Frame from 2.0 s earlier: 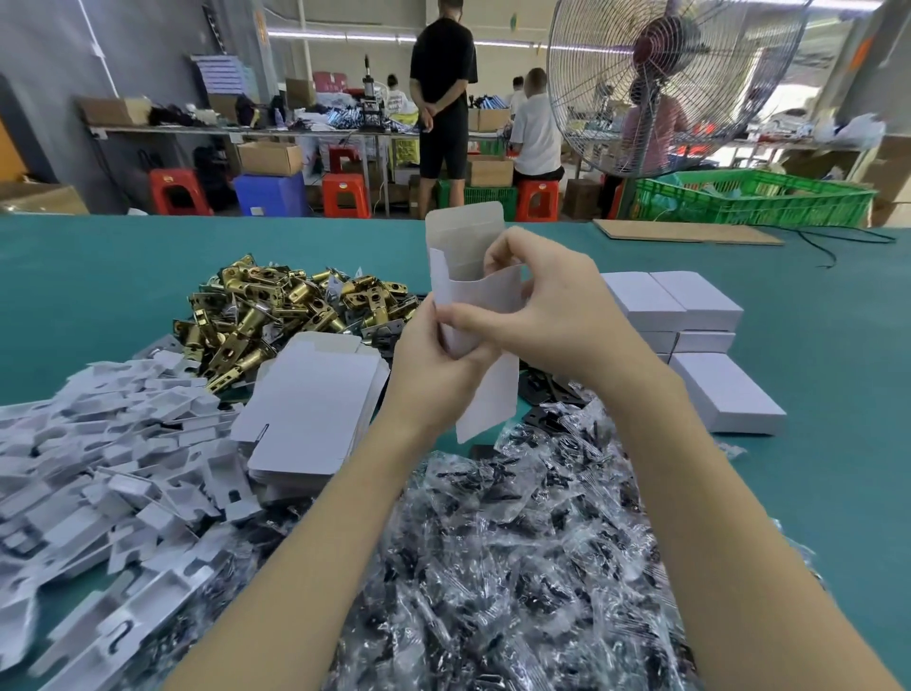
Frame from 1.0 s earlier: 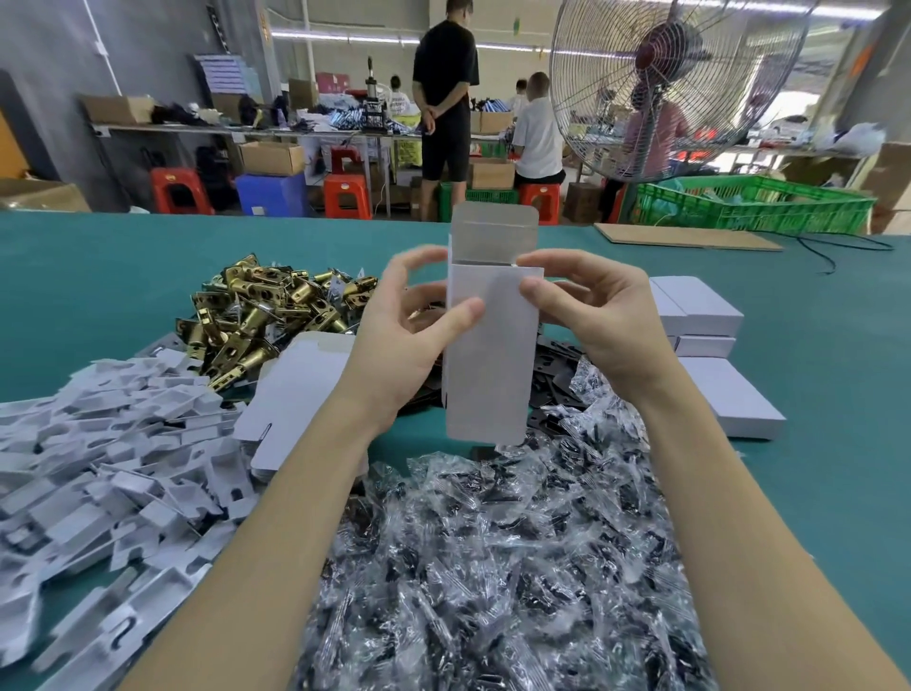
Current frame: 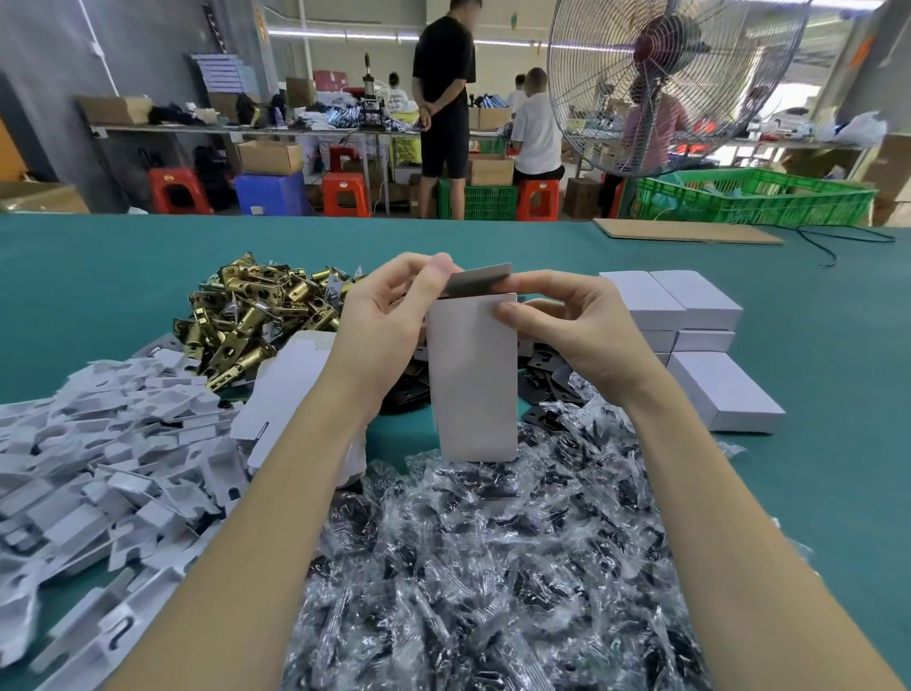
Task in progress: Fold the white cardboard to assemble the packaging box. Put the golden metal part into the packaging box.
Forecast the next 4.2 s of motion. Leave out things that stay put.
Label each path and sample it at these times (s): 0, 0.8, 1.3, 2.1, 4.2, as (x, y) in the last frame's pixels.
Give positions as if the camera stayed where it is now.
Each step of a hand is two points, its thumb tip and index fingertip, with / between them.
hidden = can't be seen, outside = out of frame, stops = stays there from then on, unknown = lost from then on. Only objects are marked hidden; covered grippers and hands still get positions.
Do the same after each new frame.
white cardboard packaging box: (474, 356) (470, 360) (470, 363) (484, 367) (491, 372)
left hand: (447, 260)/(464, 284) (446, 287)/(464, 279) (453, 292)/(462, 295) (469, 315)/(485, 284) (498, 379)/(485, 369)
right hand: (498, 309)/(490, 286) (492, 308)/(513, 296) (500, 285)/(498, 283) (497, 312)/(485, 287) (387, 249)/(385, 264)

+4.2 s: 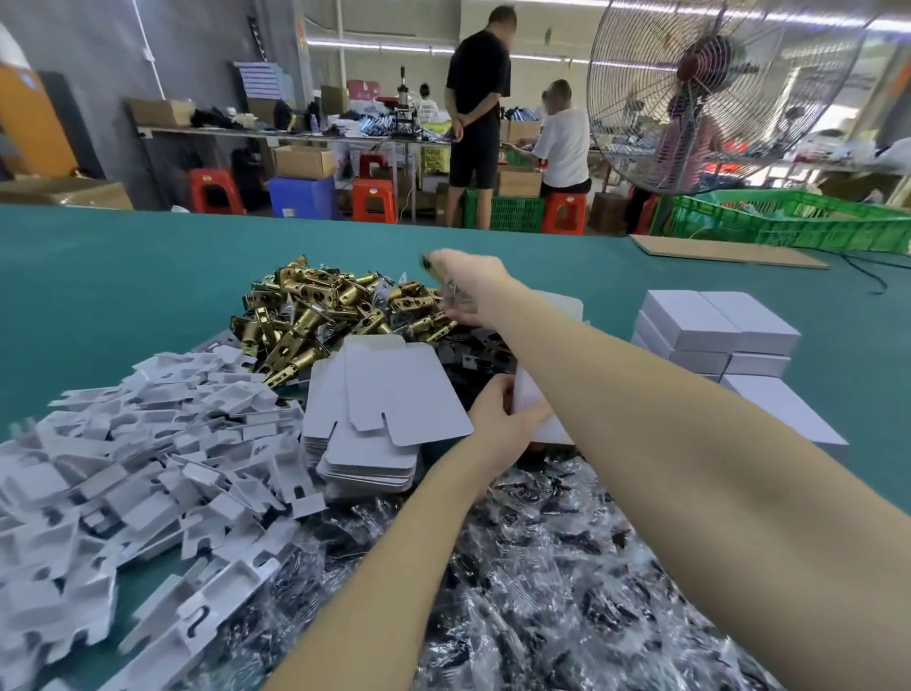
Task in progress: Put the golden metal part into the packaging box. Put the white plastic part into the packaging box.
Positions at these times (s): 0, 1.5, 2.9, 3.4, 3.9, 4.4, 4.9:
golden metal latch: (443, 281) (543, 330) hidden hidden hidden hidden hidden
white plastic part: hidden hidden hidden hidden (431, 323) (553, 317) hidden
left hand: (549, 392)/(536, 381) (562, 416)/(549, 383) unknown
right hand: (442, 258)/(437, 273) (540, 317)/(556, 335) (331, 405)/(321, 403) (286, 435)/(255, 425) (453, 306)/(445, 299) (564, 312)/(554, 310) (578, 330)/(542, 332)

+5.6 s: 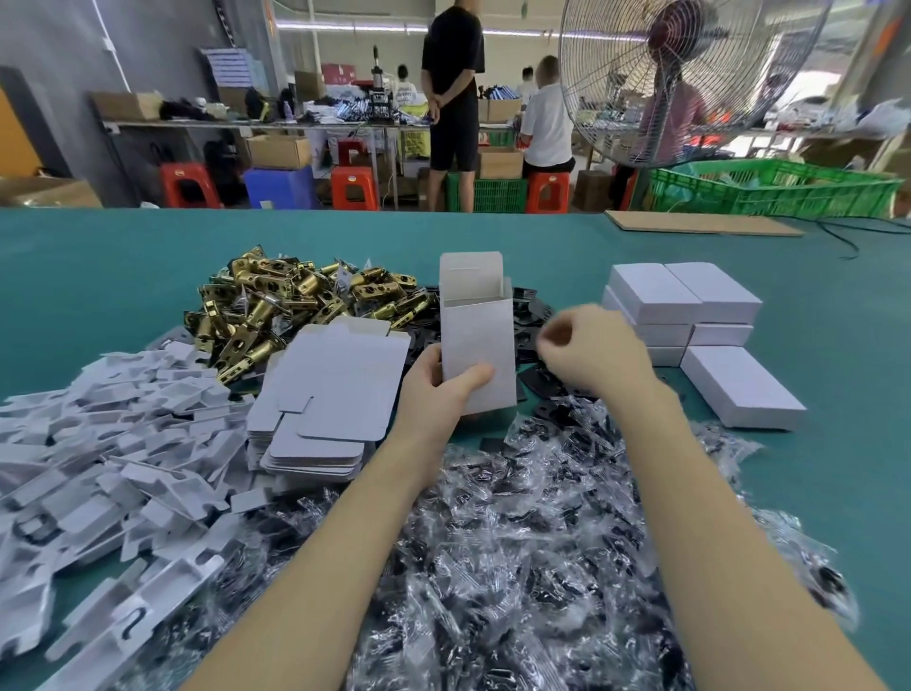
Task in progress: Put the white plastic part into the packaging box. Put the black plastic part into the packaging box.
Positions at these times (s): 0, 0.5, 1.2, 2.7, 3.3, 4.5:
white cardboard packaging box: (477, 348) (480, 349) (484, 351) (510, 364) (504, 364) (507, 373)
black plastic plate: hidden (547, 314) (556, 286) hidden hidden hidden
left hand: (489, 368)/(472, 344) (491, 366)/(475, 342) (493, 371)/(480, 346) (522, 387)/(512, 351) (516, 386)/(507, 350) (519, 395)/(512, 358)
right hand: (545, 338)/(538, 340) (545, 319)/(529, 318) (560, 283)/(573, 256) (538, 302)/(498, 321) (529, 329)/(481, 328) (510, 341)/(493, 347)

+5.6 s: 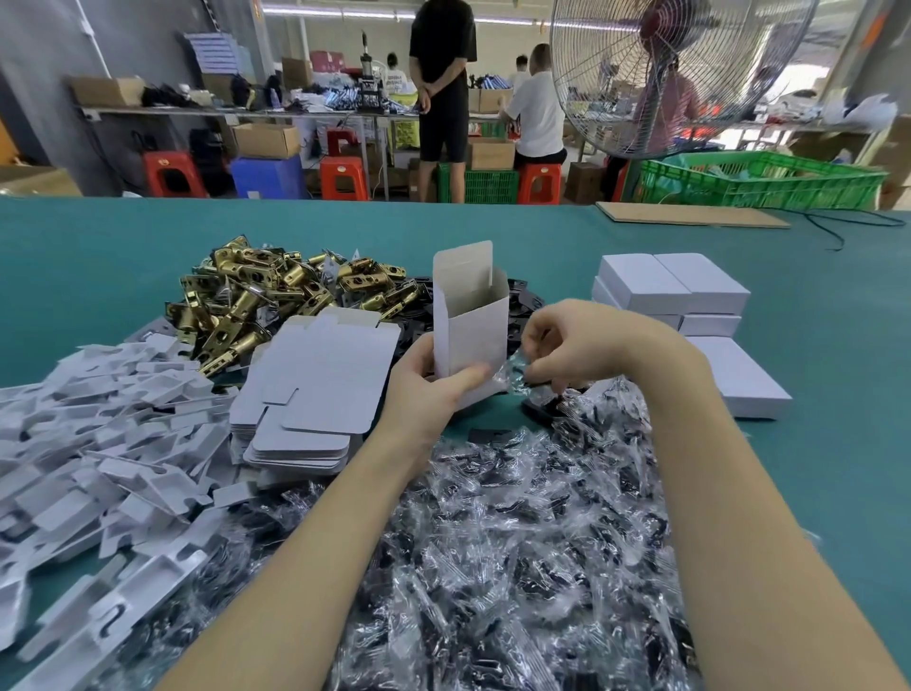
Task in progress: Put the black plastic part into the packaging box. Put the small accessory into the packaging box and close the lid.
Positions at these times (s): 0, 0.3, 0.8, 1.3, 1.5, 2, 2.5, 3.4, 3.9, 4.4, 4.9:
white cardboard packaging box: (471, 339) (478, 336) (475, 337) (475, 345) (479, 345) (483, 347) (482, 348) (495, 357) (488, 366) stops
small clear accessory bag: (515, 375) (529, 285) (482, 300) (464, 319) hidden hidden hidden hidden hidden hidden hidden
left hand: (488, 366)/(468, 333) (495, 378)/(474, 337) (492, 369)/(479, 319) (493, 367)/(480, 330) (493, 371)/(480, 326) (493, 376)/(486, 332) (496, 377)/(489, 335) (515, 365)/(493, 328) (466, 312)/(462, 313) (459, 298)/(475, 314) (467, 306)/(478, 301)
right hand: (533, 371)/(528, 363) (551, 284)/(542, 266) (497, 292)/(503, 286) (475, 319)/(472, 319) (485, 302)/(457, 320) (500, 291)/(445, 306) (511, 287)/(464, 305) (512, 312)/(484, 349) (504, 322)/(484, 355) (497, 307)/(477, 355) (506, 304)/(478, 353)

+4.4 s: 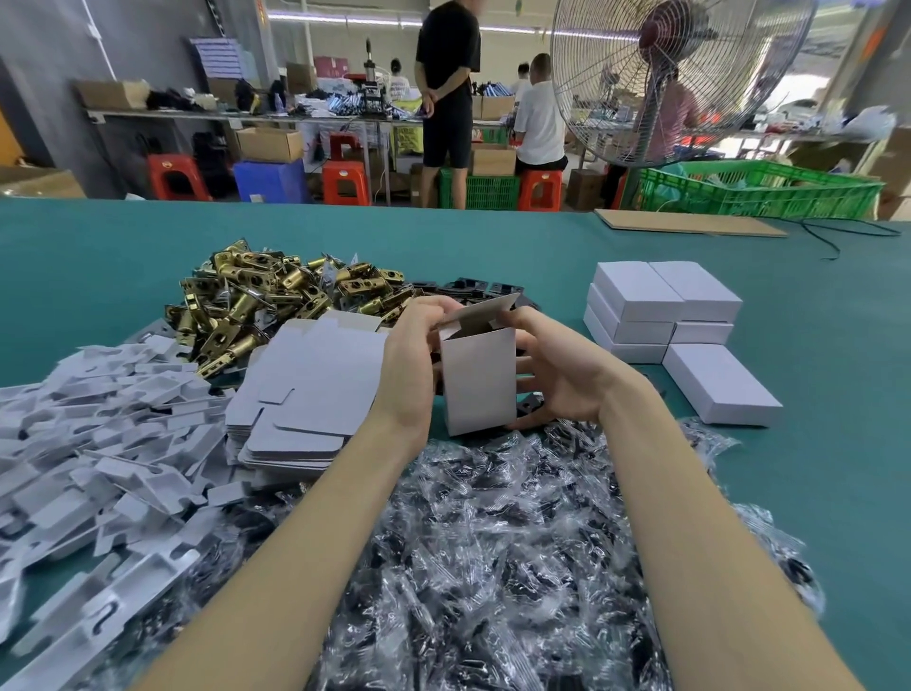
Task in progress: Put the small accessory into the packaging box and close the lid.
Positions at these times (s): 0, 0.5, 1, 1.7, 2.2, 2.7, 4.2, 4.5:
white cardboard packaging box: (480, 375) (481, 376) (477, 375) (475, 375) (475, 376) (468, 358) (714, 357) (713, 355)
left hand: (453, 304)/(469, 320) (460, 311)/(472, 307) (465, 326)/(471, 317) (469, 336)/(466, 325) (469, 338)/(493, 323) (455, 321)/(432, 335) (500, 385)/(499, 394) (500, 384)/(499, 394)
right hand: (491, 313)/(471, 359) (500, 309)/(471, 358) (490, 307)/(466, 361) (491, 305)/(465, 361) (494, 326)/(473, 364) (474, 362)/(481, 317) (693, 369)/(755, 358) (697, 365)/(756, 349)

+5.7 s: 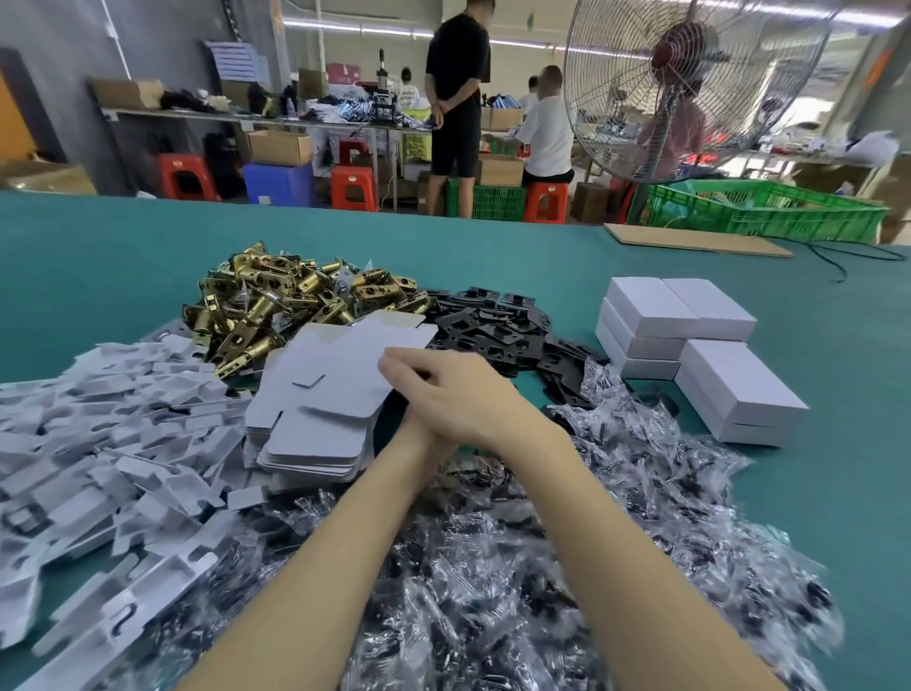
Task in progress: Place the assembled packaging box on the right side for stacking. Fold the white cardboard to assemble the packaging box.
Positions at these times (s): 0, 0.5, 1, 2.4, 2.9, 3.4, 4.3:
white cardboard box blank: (362, 365) (487, 350) (480, 361) (507, 344) (518, 305) (517, 318) (493, 324)
right hand: (380, 358)/(379, 349) (509, 348)/(513, 306) (485, 341)/(486, 292) (472, 307)/(515, 319) (471, 288)/(527, 259) (531, 276)/(552, 236) (523, 284)/(536, 246)

